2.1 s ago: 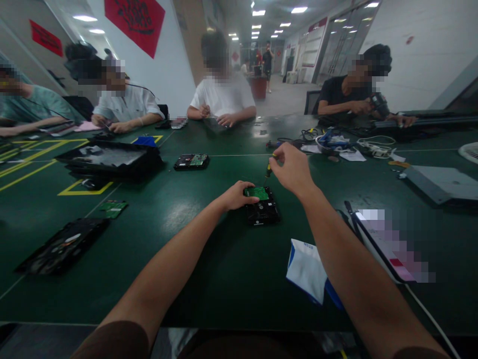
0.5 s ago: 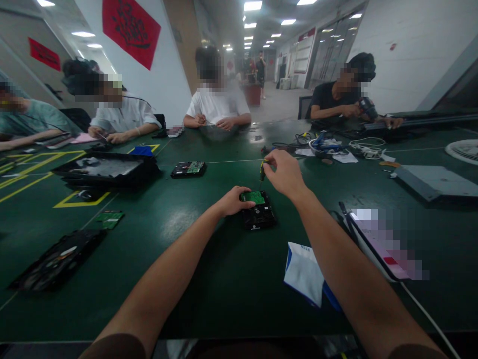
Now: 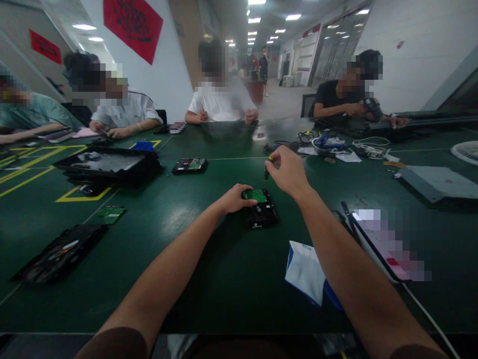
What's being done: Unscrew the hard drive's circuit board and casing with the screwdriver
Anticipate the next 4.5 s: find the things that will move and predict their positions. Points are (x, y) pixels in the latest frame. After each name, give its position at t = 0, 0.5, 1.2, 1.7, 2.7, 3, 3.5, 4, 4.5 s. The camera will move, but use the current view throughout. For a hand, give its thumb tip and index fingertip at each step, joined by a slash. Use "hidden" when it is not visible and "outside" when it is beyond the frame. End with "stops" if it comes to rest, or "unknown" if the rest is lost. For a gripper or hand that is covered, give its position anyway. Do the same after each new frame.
right hand: (269, 161)/(269, 159) (267, 162)/(267, 158) (265, 161)/(265, 158) (265, 161)/(266, 159) (267, 160)/(270, 160) (266, 161)/(269, 159) (262, 161)/(266, 160) (265, 169)/(265, 160) (264, 178)/(266, 163)

